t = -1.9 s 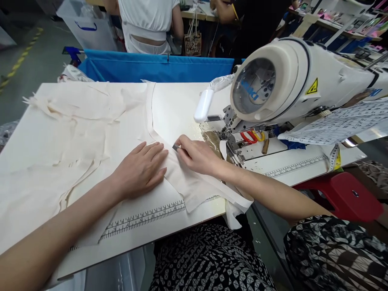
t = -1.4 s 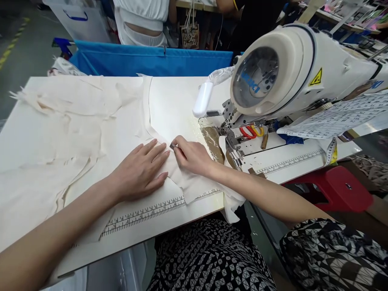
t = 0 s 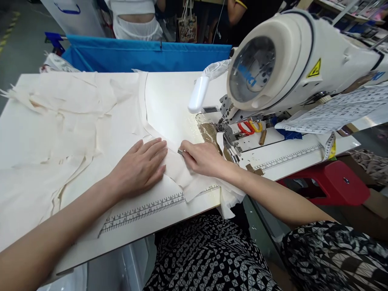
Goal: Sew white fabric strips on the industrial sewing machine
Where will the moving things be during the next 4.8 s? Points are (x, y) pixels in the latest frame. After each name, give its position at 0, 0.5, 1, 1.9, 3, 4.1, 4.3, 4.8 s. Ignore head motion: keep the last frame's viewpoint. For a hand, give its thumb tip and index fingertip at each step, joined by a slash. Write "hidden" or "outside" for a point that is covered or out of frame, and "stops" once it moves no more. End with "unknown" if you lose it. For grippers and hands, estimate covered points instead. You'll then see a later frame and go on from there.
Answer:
white fabric piece with bound edge: (171, 164) (176, 168) (177, 168) (186, 172) (188, 175) (145, 136) (141, 137) (141, 137)
small grey metal tool: (181, 152) (179, 148) (179, 149) (190, 153) (193, 158) (179, 147) (181, 145) (178, 146)
left hand: (165, 166)/(169, 152) (170, 171)/(175, 156) (171, 171)/(175, 156) (180, 178)/(186, 160) (183, 182)/(190, 163) (175, 165)/(179, 153) stops
right hand: (186, 153)/(182, 152) (181, 151)/(178, 150) (182, 149)/(178, 150) (194, 154)/(188, 153) (195, 160)/(192, 159) (184, 151)/(181, 150) (183, 145)/(180, 145) (182, 148)/(179, 149)

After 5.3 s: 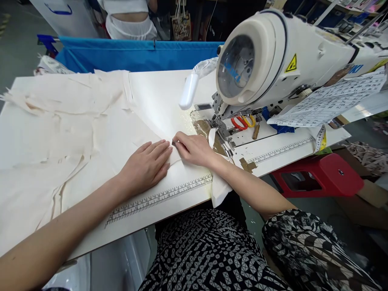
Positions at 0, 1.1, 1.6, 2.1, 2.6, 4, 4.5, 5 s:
white fabric piece with bound edge: (137, 136) (138, 136) (138, 136) (138, 138) (138, 137) (127, 135) (127, 133) (132, 132)
small grey metal tool: (175, 143) (175, 144) (175, 143) (180, 144) (177, 146) (167, 139) (174, 145) (176, 144)
left hand: (170, 163)/(173, 150) (170, 163)/(174, 150) (169, 163)/(174, 150) (169, 165)/(175, 151) (169, 164)/(176, 151) (161, 159)/(166, 145) (161, 159)/(165, 145) (165, 163)/(170, 149)
right hand: (177, 143)/(174, 144) (176, 143)/(174, 144) (176, 143)/(174, 146) (183, 145)/(178, 143) (180, 147)/(178, 147) (168, 139)/(166, 140) (177, 146)/(175, 146) (179, 144)/(176, 144)

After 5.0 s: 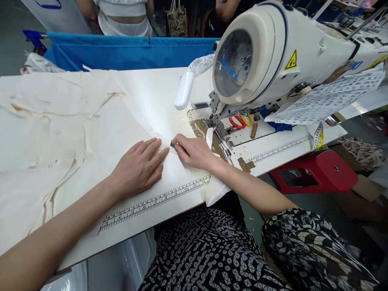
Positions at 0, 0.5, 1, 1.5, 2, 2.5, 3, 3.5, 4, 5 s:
small grey metal tool: (173, 145) (180, 149) (172, 142) (170, 142) (178, 145) (166, 137) (166, 140) (170, 140) stops
right hand: (176, 145)/(173, 145) (184, 151)/(182, 152) (174, 144)/(172, 144) (173, 143)/(170, 144) (182, 146)/(179, 147) (168, 139)/(166, 139) (170, 143)/(168, 143) (173, 141)/(171, 142) (171, 142)/(169, 142) (175, 139)/(172, 141)

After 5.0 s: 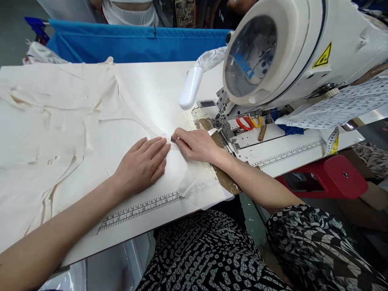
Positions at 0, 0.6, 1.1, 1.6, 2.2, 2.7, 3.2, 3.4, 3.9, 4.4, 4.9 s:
small grey metal tool: (174, 139) (183, 144) (175, 134) (173, 135) (183, 136) (175, 136) (182, 137) (182, 136) (181, 135) (180, 137) (189, 133)
right hand: (178, 139)/(174, 141) (187, 143)/(184, 146) (179, 132)/(174, 134) (176, 135)/(172, 137) (188, 134)/(183, 135) (179, 135)/(174, 137) (186, 134)/(182, 137) (187, 133)/(181, 134) (184, 133)/(178, 134) (185, 134)/(180, 136) (193, 134)/(186, 133)

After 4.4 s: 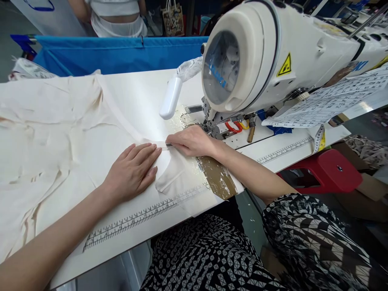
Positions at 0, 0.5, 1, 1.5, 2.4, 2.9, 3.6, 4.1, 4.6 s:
white fabric piece with bound edge: (113, 144) (115, 147) (140, 165) (140, 168) (121, 171) (133, 162) (134, 166) (130, 165) (113, 156)
small grey metal tool: (169, 144) (177, 140) (248, 130) hidden hidden hidden hidden hidden hidden
left hand: (155, 167)/(163, 149) (155, 167)/(162, 150) (149, 147)/(155, 140) (141, 140)/(144, 145) (176, 162)/(170, 166) (172, 160)/(168, 167) (174, 162)/(169, 170) (167, 157)/(163, 165) (135, 150)/(137, 147)
right hand: (173, 142)/(170, 144) (181, 141)/(175, 140) (254, 132)/(247, 128) (248, 118)/(244, 119) (173, 159)/(172, 155) (175, 159)/(178, 162) (179, 161)/(179, 166) (182, 156)/(183, 161) (224, 183)/(221, 181)

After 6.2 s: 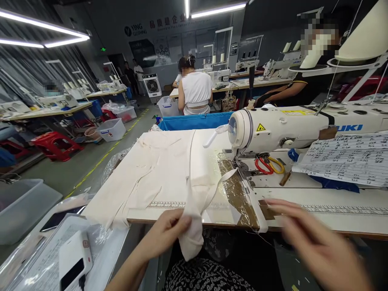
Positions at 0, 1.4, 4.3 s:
white fabric piece with bound edge: (184, 182) (190, 176) (190, 176)
red-handled scissors: (262, 165) (262, 165) (280, 171)
left hand: (194, 218)/(189, 231) (205, 237)/(210, 216) unknown
right hand: (251, 215)/(242, 202) (194, 240)/(195, 253) (273, 167)/(293, 175)

